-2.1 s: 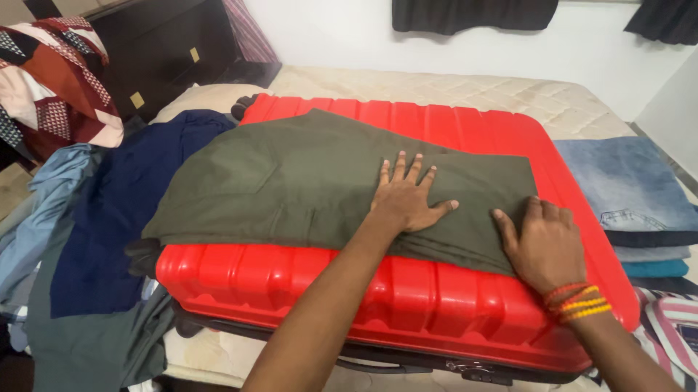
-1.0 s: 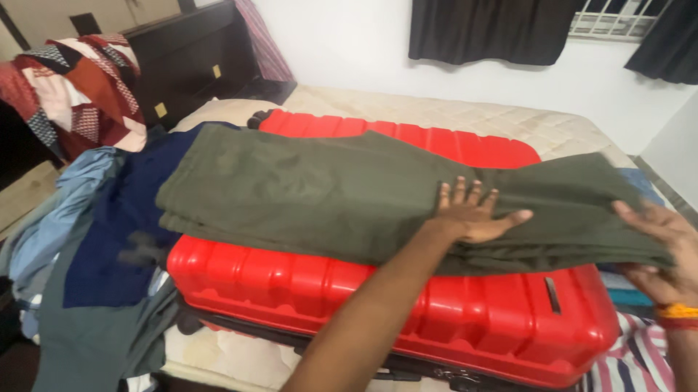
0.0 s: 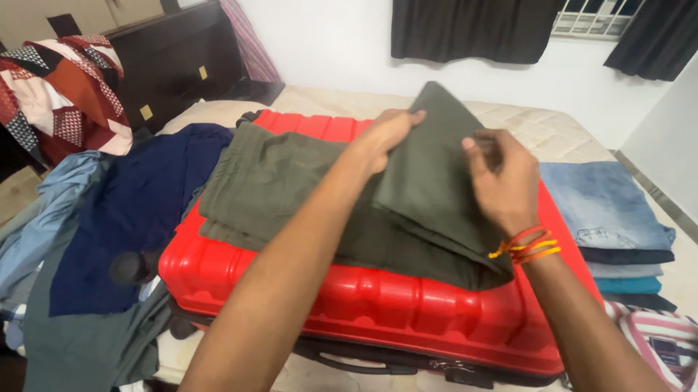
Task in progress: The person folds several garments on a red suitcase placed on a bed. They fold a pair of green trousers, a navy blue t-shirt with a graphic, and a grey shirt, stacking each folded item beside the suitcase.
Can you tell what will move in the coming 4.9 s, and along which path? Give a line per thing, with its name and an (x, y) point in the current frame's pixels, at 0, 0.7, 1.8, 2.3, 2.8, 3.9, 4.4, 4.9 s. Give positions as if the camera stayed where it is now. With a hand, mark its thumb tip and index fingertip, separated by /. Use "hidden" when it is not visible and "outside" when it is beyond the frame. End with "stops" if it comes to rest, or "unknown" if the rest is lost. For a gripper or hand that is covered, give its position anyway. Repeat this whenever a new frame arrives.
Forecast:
olive green trousers: (387, 196) (361, 207) (351, 213) (356, 211) (348, 215) (348, 214) (344, 212) (364, 205)
left hand: (419, 116)/(423, 130) (364, 176)/(355, 170) (420, 204)/(409, 173) (420, 202)/(409, 171) (415, 210)/(402, 179) (416, 206)/(404, 171) (414, 205)/(403, 172) (435, 192)/(420, 167)
right hand: (457, 147)/(476, 131) (389, 217)/(412, 189) (417, 159)/(419, 146) (415, 163)/(424, 146) (415, 193)/(408, 170) (490, 217)/(462, 187) (468, 213)/(476, 216) (482, 178)/(465, 173)

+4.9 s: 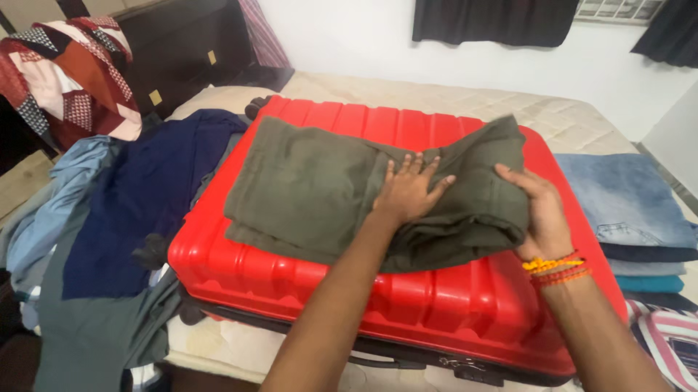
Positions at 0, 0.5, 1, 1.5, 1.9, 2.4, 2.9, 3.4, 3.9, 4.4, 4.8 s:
olive green trousers: (376, 194) (366, 189) (349, 188) (340, 192) (342, 193) (331, 196) (336, 199) (339, 204) (339, 203) (337, 200) (329, 194)
left hand: (450, 182)/(434, 155) (411, 152)/(434, 148) (372, 175)/(396, 164) (376, 175)/(396, 162) (304, 183)/(325, 172) (256, 205)/(246, 182) (343, 176)/(335, 158) (355, 205)/(336, 166) (348, 202)/(335, 167) (341, 201)/(339, 172) (301, 196)/(297, 167)
right hand: (505, 168)/(487, 162) (383, 100)/(383, 94) (286, 149)/(312, 134) (329, 181)/(348, 148) (340, 185)/(348, 158) (326, 200)/(342, 164) (339, 202)/(346, 168) (349, 176)/(360, 141) (347, 172)/(379, 142) (321, 239)/(349, 196) (324, 244)/(351, 200)

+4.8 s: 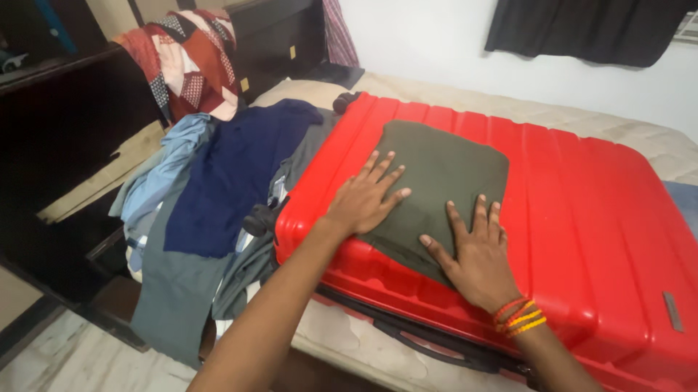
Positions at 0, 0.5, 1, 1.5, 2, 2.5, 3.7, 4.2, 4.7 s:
olive green trousers: (434, 196) (448, 205) (432, 200) (434, 203) (459, 200) (558, 204) outside outside outside
left hand: (409, 195)/(402, 167) (400, 209)/(391, 175) (467, 275)/(469, 189) (480, 262)/(465, 215) (483, 273)/(493, 243) (499, 271)/(550, 253) (652, 240)/(619, 208) (658, 246)/(628, 205) (661, 254)/(629, 209)
right hand: (426, 243)/(454, 205) (502, 197)/(492, 205) (478, 212)/(464, 211) (494, 222)/(447, 204) (502, 225)/(478, 205) (559, 228)/(536, 201) outside outside outside

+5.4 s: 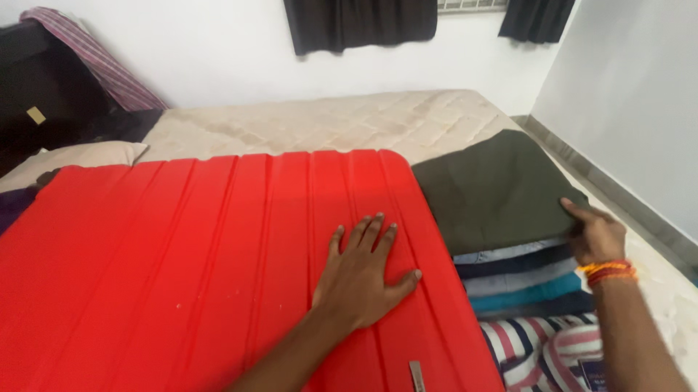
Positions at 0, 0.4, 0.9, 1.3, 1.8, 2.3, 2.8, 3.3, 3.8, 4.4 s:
navy t-shirt with shield graphic: (13, 205) (13, 205) (13, 205) (13, 205) (13, 205) (13, 205) (13, 205) (13, 205) outside outside
left hand: (417, 276)/(388, 225) (417, 276)/(388, 224) (417, 276)/(388, 224) (410, 269)/(386, 226) (282, 295)/(262, 250) (110, 351)/(92, 300) outside outside outside outside
right hand: (575, 198)/(570, 195) (501, 197)/(538, 175) (474, 226)/(497, 205) (462, 254)/(465, 240) (387, 280)/(406, 247) (241, 297)/(273, 254) (63, 344)/(103, 285) (29, 357)/(69, 297) (11, 367)/(33, 314) (16, 367)/(41, 316)

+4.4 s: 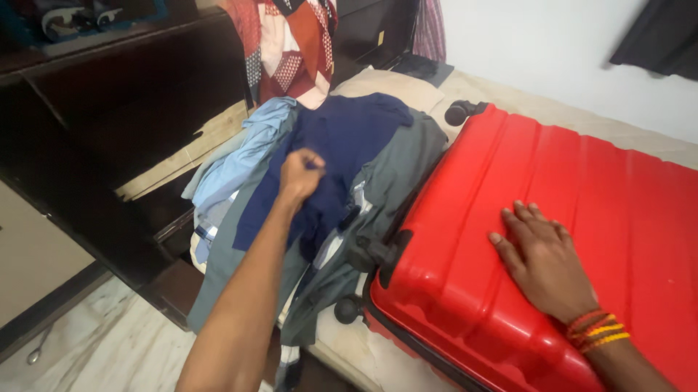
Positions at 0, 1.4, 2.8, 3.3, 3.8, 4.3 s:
navy t-shirt with shield graphic: (327, 169) (644, 208) (687, 331) (614, 307) (594, 269) (614, 291)
left hand: (321, 172)/(319, 165) (597, 145)/(599, 122) outside (535, 182)/(533, 173) (545, 74)/(542, 68) (558, 132)/(536, 122)
right hand: (497, 241)/(509, 213) outside outside outside outside outside

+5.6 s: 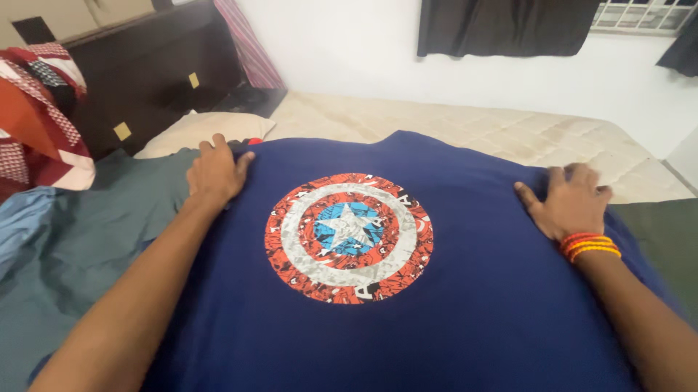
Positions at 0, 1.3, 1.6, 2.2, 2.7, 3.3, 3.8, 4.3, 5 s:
navy t-shirt with shield graphic: (404, 267) (439, 275) (433, 278) (432, 275) (427, 283) (427, 316) (434, 321) (424, 305) (420, 303)
left hand: (252, 159)/(222, 147) (111, 342)/(116, 317) (68, 340)/(65, 338) (185, 361)/(172, 388) (153, 326)/(155, 341) (80, 327)/(72, 333) (194, 324)/(191, 303) (292, 272)/(275, 232) (157, 311)/(137, 296)
right hand: (519, 189)/(549, 175) (591, 335)/(601, 288) (589, 330)/(599, 287) (596, 328)/(609, 292) (681, 333)/(688, 357) outside outside (608, 321)/(625, 280) outside/(688, 345)

